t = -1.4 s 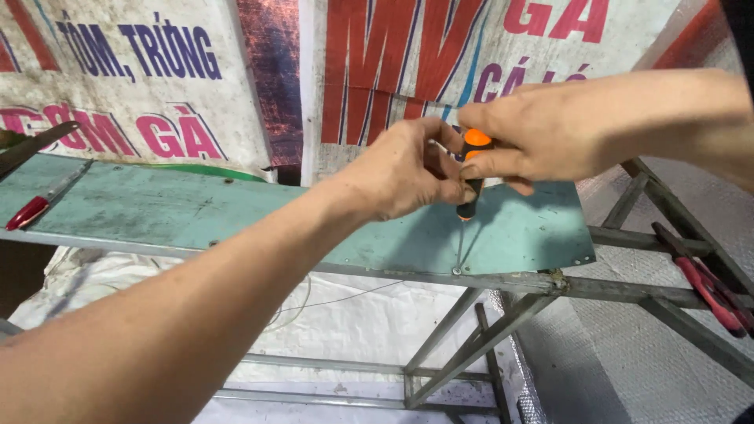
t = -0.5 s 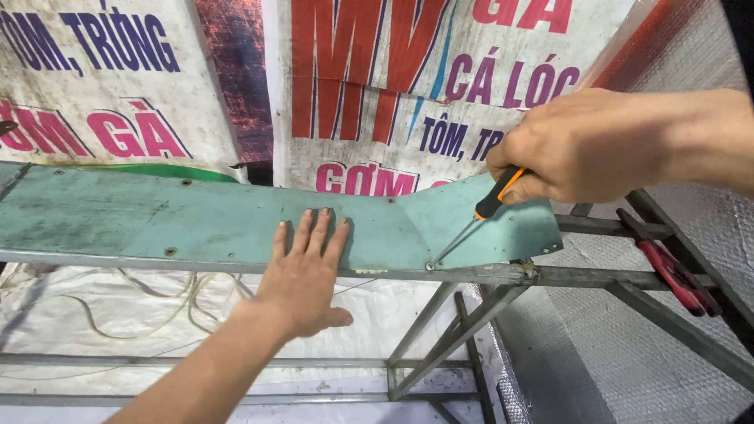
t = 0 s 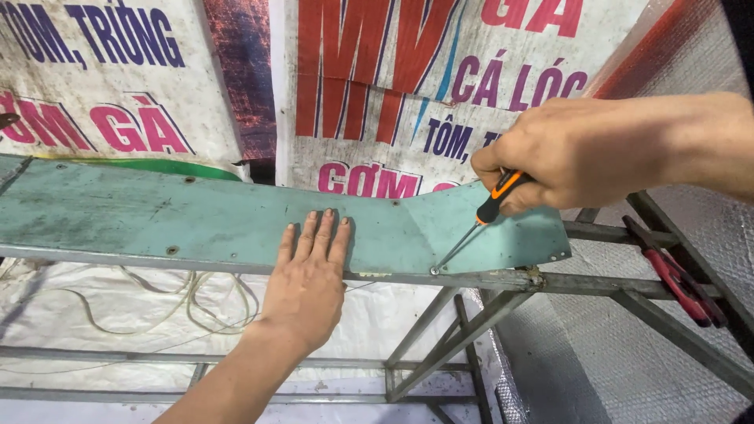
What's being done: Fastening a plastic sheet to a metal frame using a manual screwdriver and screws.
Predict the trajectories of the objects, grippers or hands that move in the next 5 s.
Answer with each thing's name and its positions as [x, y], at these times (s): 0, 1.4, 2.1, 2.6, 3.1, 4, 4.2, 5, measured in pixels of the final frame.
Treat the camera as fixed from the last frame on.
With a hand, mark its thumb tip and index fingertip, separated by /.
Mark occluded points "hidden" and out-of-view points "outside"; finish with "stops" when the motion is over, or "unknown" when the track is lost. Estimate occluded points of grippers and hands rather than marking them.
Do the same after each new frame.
orange and black screwdriver: [490, 210] [506, 220] [503, 224] [490, 219] [489, 219] [494, 213] [492, 218] [476, 215]
left hand: [332, 275]/[345, 222] [337, 290]/[347, 222] [335, 288]/[348, 222] [331, 286]/[346, 219] [331, 288]/[347, 222] [412, 288]/[391, 215] [496, 248]/[474, 225] [497, 241]/[495, 231]
right hand: [499, 221]/[521, 202] [518, 229]/[529, 225] [512, 232]/[526, 226] [480, 225]/[514, 226] [499, 242]/[498, 222] [481, 222]/[487, 207] [484, 213]/[494, 212] [471, 212]/[526, 209]

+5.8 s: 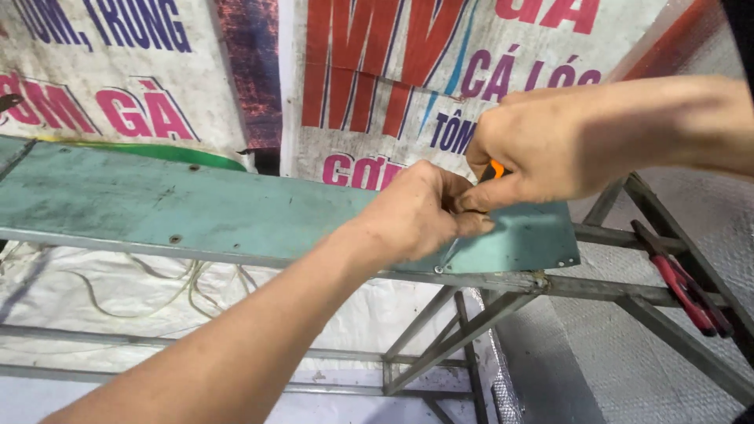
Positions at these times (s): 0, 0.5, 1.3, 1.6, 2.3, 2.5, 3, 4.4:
orange and black screwdriver: [472, 205] [485, 197] [498, 206] [484, 204] [489, 210] [486, 209] [500, 210] [478, 216]
left hand: [493, 225]/[476, 229] [501, 219]/[492, 217] [512, 234]/[501, 233] [507, 222]/[479, 230] [505, 229]/[488, 234] [505, 226]/[484, 229] [502, 228]/[490, 220] [493, 234]/[481, 232]
right hand: [474, 201]/[517, 188] [488, 197]/[519, 190] [506, 204]/[527, 202] [482, 169]/[518, 175] [483, 196]/[528, 191] [481, 192]/[531, 187] [495, 175]/[536, 192] [471, 194]/[524, 192]

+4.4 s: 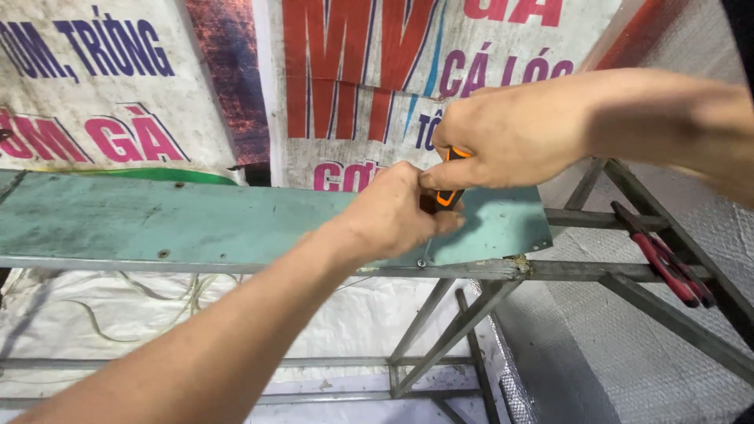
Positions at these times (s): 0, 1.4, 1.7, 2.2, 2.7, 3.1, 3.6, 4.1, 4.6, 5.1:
orange and black screwdriver: [441, 203] [441, 207] [441, 202] [473, 198] [470, 202] [467, 211] [462, 205] stops
left hand: [459, 219]/[448, 218] [459, 230]/[445, 222] [452, 221]/[444, 216] [479, 219]/[458, 210] [479, 230]/[470, 209] [481, 233]/[465, 217] [468, 225]/[456, 231] [467, 226]/[466, 226] [465, 219]/[465, 217] [471, 226]/[468, 219]
right hand: [428, 182]/[478, 175] [423, 183]/[498, 182] [443, 188]/[472, 172] [464, 178]/[514, 174] [463, 189]/[511, 194] [464, 198]/[502, 202] [460, 202]/[493, 194] [464, 206]/[481, 200] [473, 200]/[483, 185] [475, 201]/[481, 187]

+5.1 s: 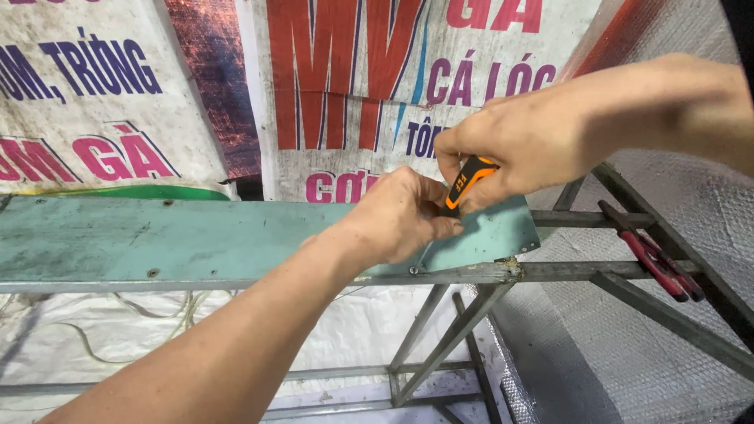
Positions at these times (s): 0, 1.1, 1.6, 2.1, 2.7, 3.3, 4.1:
left hand: [459, 230]/[456, 224] [458, 225]/[446, 220] [452, 216]/[447, 210] [461, 218]/[448, 215] [458, 220]/[449, 214] [469, 228]/[446, 219] [473, 235]/[456, 226]
right hand: [461, 205]/[467, 191] [454, 199]/[472, 177] [462, 193]/[489, 170] [454, 188]/[483, 167] [458, 191]/[486, 166] [442, 186]/[530, 182] [451, 205]/[527, 188]

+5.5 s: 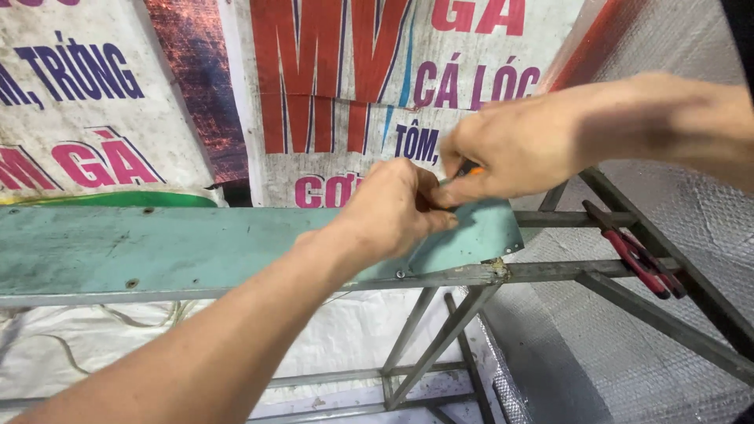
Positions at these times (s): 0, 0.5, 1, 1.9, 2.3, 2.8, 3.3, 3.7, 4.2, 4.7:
orange and black screwdriver: [443, 203] [445, 201] [438, 214] [447, 217] [436, 217] [472, 223] [458, 222] [456, 222] [450, 221] [448, 220]
left hand: [452, 224]/[440, 219] [455, 221]/[426, 211] [452, 232]/[440, 223] [453, 243]/[441, 230] [438, 229]/[448, 232] [353, 279]/[360, 266] [341, 297]/[362, 255] stops
right hand: [443, 196]/[476, 187] [432, 183]/[491, 181] [429, 200]/[481, 202] [447, 210]/[479, 213] [438, 217]/[463, 206] [475, 220]/[498, 219] [457, 221]/[481, 223] [456, 218]/[479, 226] [450, 216]/[473, 221] [445, 217]/[470, 222]

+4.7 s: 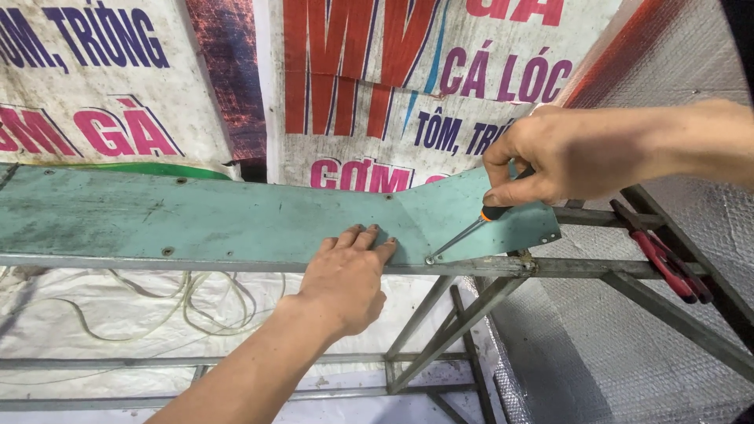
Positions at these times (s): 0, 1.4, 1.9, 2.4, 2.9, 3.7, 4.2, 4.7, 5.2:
orange and black screwdriver: [494, 210] [480, 201] [468, 202] [476, 196] [452, 188] [457, 178] [470, 177] [480, 176] [473, 182]
left hand: [370, 286]/[391, 240] [379, 295]/[391, 240] [379, 244]/[378, 217] [479, 220]/[457, 206] [460, 206]/[455, 202] [486, 197]/[473, 187] [492, 194]/[476, 188] [488, 198]/[481, 194] [482, 199]/[471, 199]
right hand: [491, 206]/[517, 213] [467, 191]/[504, 195] [468, 204]/[495, 186] [474, 167]/[475, 187] [433, 143]/[446, 140] [483, 172]/[494, 138] [486, 171]/[504, 139] [501, 177]/[520, 159] [482, 170]/[508, 157]

